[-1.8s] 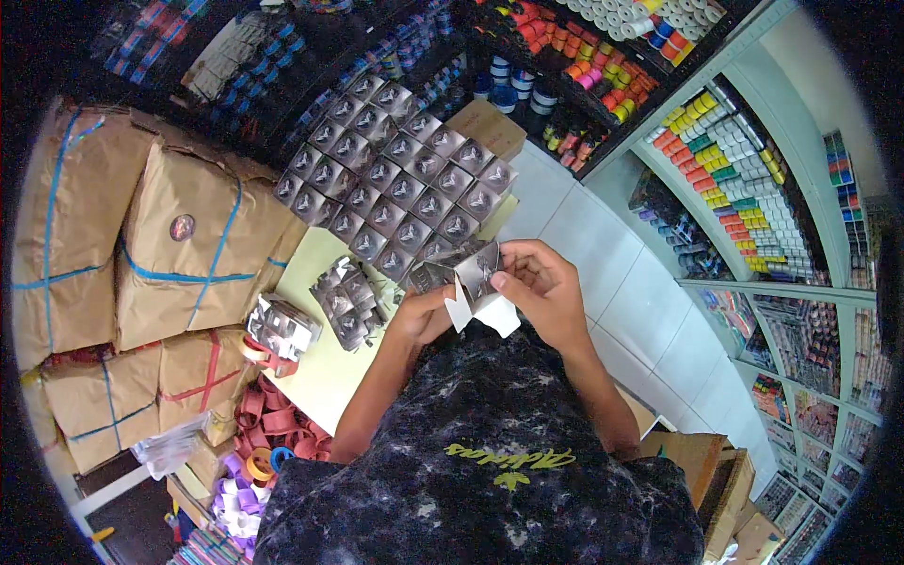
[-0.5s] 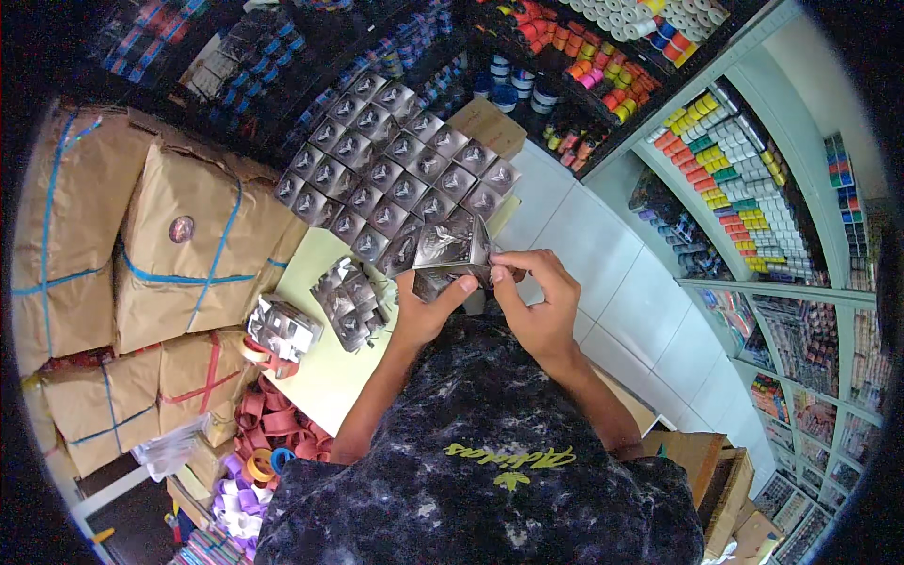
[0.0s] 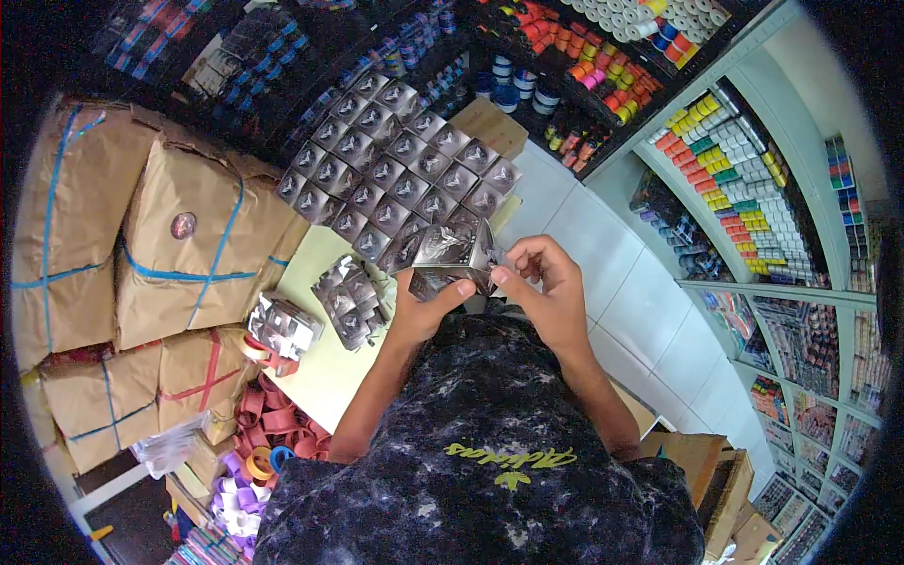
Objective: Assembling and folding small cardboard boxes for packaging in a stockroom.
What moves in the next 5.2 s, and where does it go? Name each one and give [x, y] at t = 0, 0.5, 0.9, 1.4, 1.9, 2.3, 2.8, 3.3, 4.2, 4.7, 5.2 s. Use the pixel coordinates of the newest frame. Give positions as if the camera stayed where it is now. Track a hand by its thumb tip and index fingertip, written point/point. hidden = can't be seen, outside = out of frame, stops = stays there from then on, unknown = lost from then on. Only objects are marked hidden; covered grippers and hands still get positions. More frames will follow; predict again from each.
small silver-grey printed box: [453, 257] [461, 267] [454, 257] [460, 262] [453, 260] [450, 257] [452, 259] [448, 256] [458, 265] [452, 254] [491, 250]
left hand: [469, 284]/[465, 261] [468, 290]/[470, 256] [442, 263]/[457, 235] [449, 267]/[469, 242] [440, 262]/[459, 241] [437, 262]/[458, 240] [440, 275]/[461, 250] [439, 259]/[452, 232] [448, 276]/[460, 242] [435, 262]/[451, 236] [409, 259]/[423, 231]
right hand: [494, 275]/[509, 262] [486, 282]/[510, 257] [502, 306]/[507, 252] [502, 276]/[513, 260] [486, 286]/[491, 261] [486, 281]/[481, 262] [480, 279]/[502, 237] [483, 268]/[487, 219] [485, 263]/[483, 228] [474, 275]/[499, 208] [541, 245]/[503, 231]

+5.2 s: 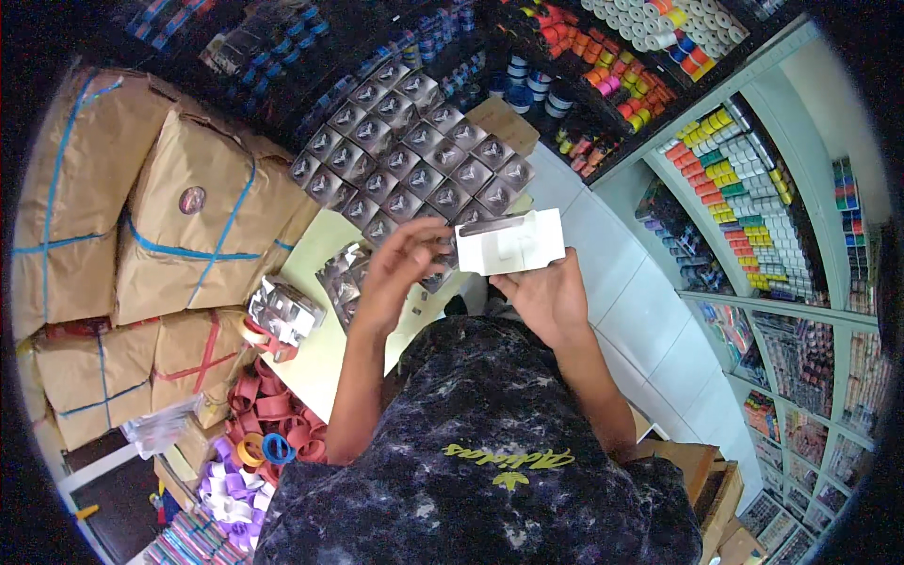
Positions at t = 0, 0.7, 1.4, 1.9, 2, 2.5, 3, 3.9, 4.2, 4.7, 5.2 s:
small silver-grey printed box: [504, 244] [472, 275] [457, 287] [424, 264] [418, 264] [423, 280] [404, 282] [353, 342] [336, 356] [323, 370] [305, 381]
left hand: [423, 247]/[438, 221] [436, 266]/[467, 250] [453, 299]/[454, 267] [425, 272]/[417, 247] [420, 272]/[411, 246] [418, 294]/[409, 254] [413, 297]/[397, 258] [347, 322]/[341, 308] [328, 338]/[325, 330] [314, 354]/[311, 348] [289, 375]/[290, 363]
right hand: [555, 243]/[517, 226] [514, 281]/[510, 249] [483, 266]/[484, 243] [448, 276]/[449, 246] [444, 278]/[438, 252] [435, 287]/[424, 257] [414, 293]/[394, 272] [382, 328]/[347, 304] [363, 350]/[329, 323] [344, 357]/[315, 335] [336, 397]/[292, 352]

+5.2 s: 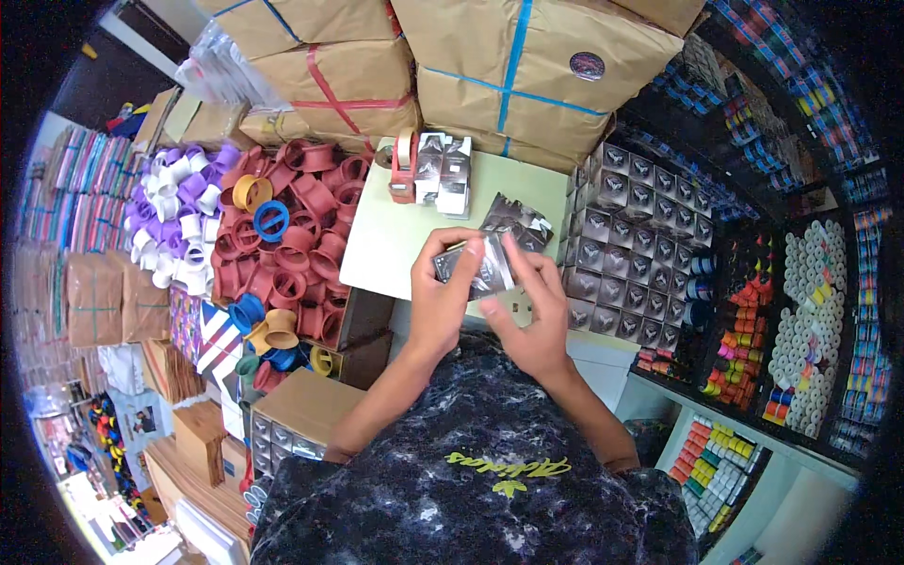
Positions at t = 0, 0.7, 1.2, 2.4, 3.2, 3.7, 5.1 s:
small silver-grey printed box: [476, 266] [505, 290] [533, 289] [657, 271] [698, 261] [692, 256] [700, 257]
left hand: [477, 246]/[479, 237] [482, 337]/[493, 246] [507, 332]/[515, 254] [620, 295]/[636, 242] [662, 287]/[681, 250] [660, 281]/[675, 248] [559, 311]/[541, 304]
right hand: [479, 308]/[509, 242] [502, 335]/[520, 255] [525, 332]/[543, 261] [642, 305]/[657, 283] [685, 285]/[700, 271] [680, 281]/[695, 267] [593, 321]/[587, 312]

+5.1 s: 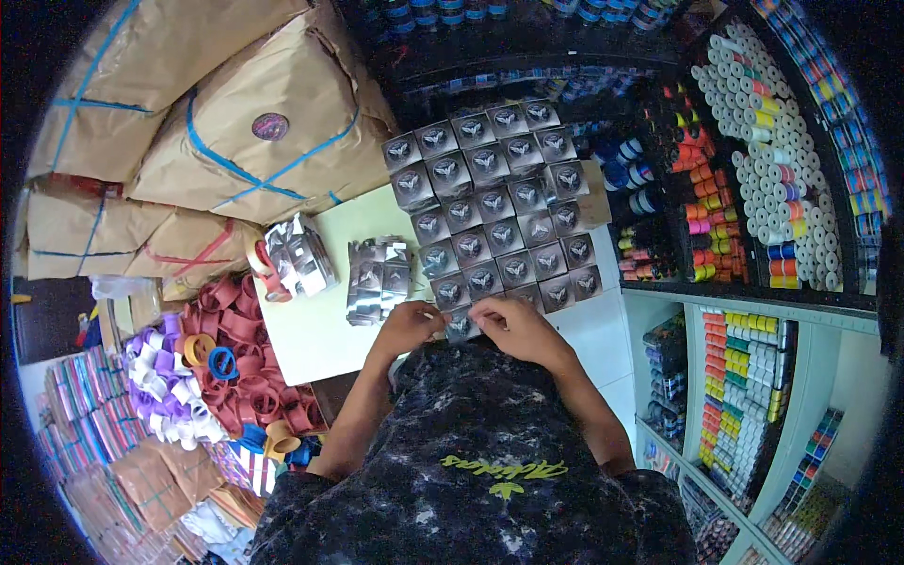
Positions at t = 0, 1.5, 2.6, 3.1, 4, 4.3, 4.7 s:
flat silver-grey box blank: [379, 280] [379, 280] [381, 277] [379, 276] [371, 317] [408, 319] [408, 300]
left hand: [451, 323]/[439, 320] [453, 320]/[437, 312] [373, 283]/[367, 273] [365, 279]/[358, 270] [339, 260]/[381, 240] [368, 263]/[395, 263] [368, 248]/[396, 265]
right hand: [482, 321]/[474, 313] [476, 335]/[471, 322] [400, 298]/[412, 276] [395, 298]/[413, 271] [404, 351]/[396, 317] [420, 339]/[418, 314] [439, 328]/[463, 332]

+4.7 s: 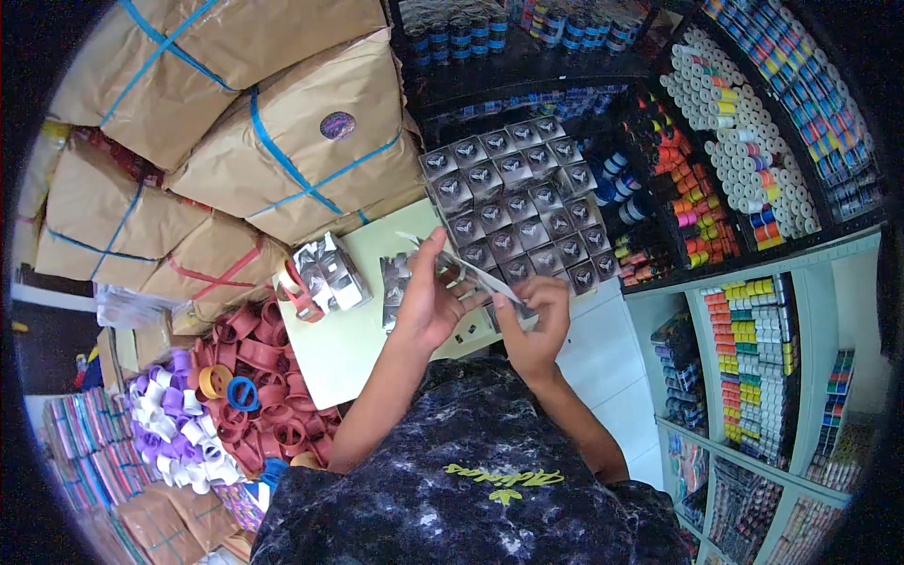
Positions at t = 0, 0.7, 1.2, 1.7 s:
flat silver-grey box blank: [473, 273] [483, 271] [491, 269] [451, 275]
left hand: [431, 232]/[451, 251] [469, 243]/[438, 226] [504, 263]/[426, 219] [468, 280]/[427, 239]
right hand: [500, 298]/[523, 297] [484, 320]/[489, 298] [485, 319]/[479, 317] [526, 289]/[527, 262]

